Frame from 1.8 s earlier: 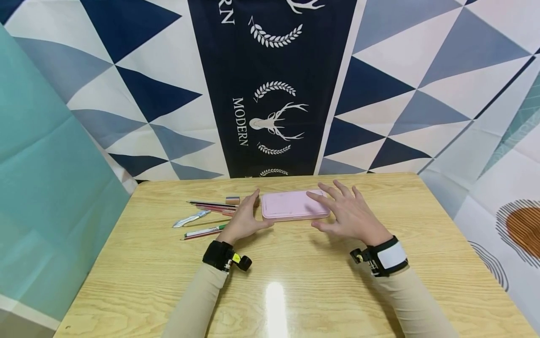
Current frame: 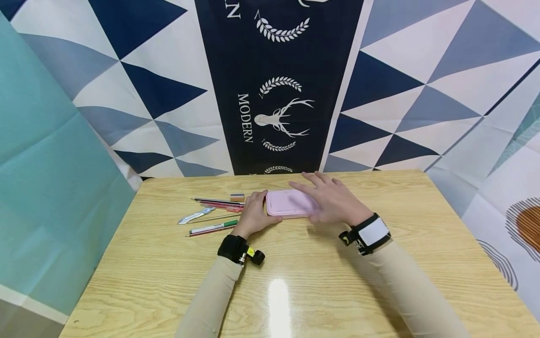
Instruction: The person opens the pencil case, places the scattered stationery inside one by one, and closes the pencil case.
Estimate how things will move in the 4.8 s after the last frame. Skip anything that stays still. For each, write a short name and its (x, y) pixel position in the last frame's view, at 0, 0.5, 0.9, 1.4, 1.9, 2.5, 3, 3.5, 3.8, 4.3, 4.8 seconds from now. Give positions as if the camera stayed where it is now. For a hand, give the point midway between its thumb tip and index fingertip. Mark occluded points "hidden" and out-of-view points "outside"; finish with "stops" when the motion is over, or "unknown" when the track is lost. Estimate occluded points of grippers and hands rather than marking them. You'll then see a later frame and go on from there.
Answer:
right hand: (308, 201) (302, 206) (302, 204) (306, 203) (301, 203) stops

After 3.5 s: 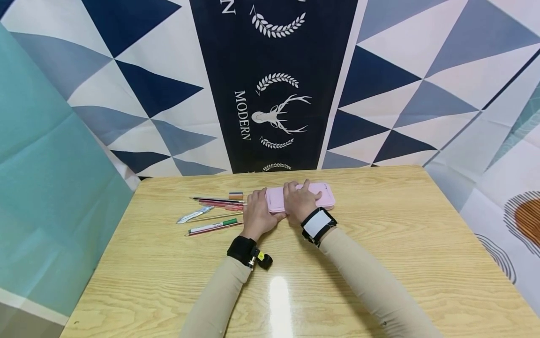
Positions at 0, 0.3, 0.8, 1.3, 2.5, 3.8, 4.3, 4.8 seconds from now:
right hand: (296, 199) (296, 199) (296, 199) (297, 199) (304, 201) (305, 179) (305, 169) (306, 166)

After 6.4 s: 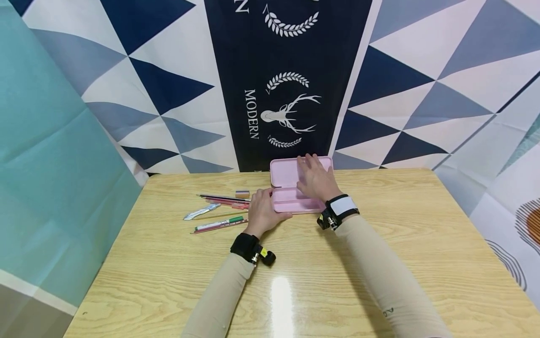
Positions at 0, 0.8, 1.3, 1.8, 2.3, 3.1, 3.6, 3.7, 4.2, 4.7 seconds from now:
right hand: (307, 170) (306, 162) (310, 166) (319, 169) (334, 167) (340, 169) (345, 181) (342, 182) (342, 188) (342, 188)

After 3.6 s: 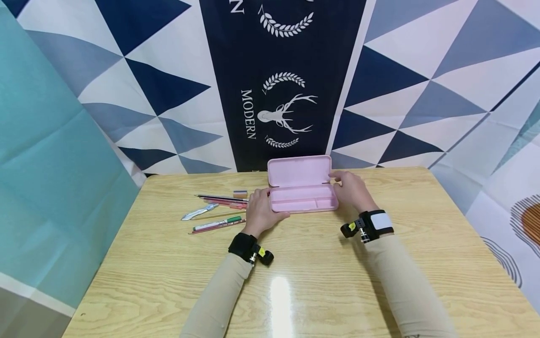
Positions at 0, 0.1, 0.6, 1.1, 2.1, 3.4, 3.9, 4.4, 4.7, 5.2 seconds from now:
left hand: (289, 201) (289, 201) (289, 202) (289, 202) (289, 201) (281, 192) (273, 188) (256, 185) (247, 186) (247, 190)

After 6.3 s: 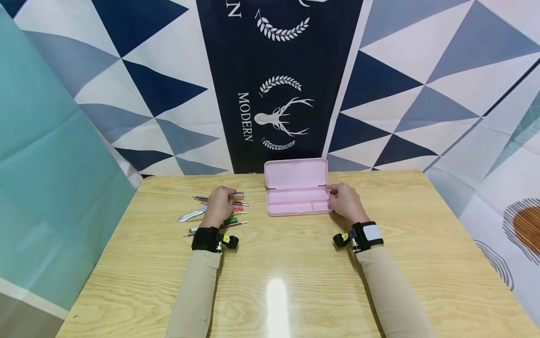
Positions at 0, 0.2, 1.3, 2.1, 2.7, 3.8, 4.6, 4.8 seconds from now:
small tan eraser with blue stripe: (237, 196) (237, 196) (237, 196) (235, 193) (234, 180) (241, 183) (259, 187) (265, 190)
left hand: (244, 195) (244, 195) (245, 195) (243, 191) (241, 179) (247, 181) (264, 186) (271, 189)

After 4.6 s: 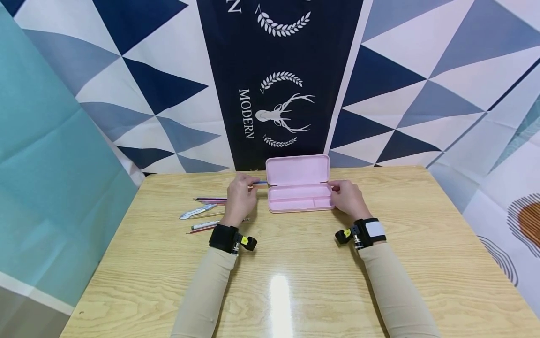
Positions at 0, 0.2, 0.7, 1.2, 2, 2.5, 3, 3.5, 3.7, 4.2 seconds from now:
small tan eraser with blue stripe: (261, 185) (267, 187) (284, 194) (296, 198) (310, 198) (317, 197) (322, 199) stops
left hand: (266, 184) (273, 186) (290, 192) (303, 195) (317, 196) (324, 195) (328, 197) stops

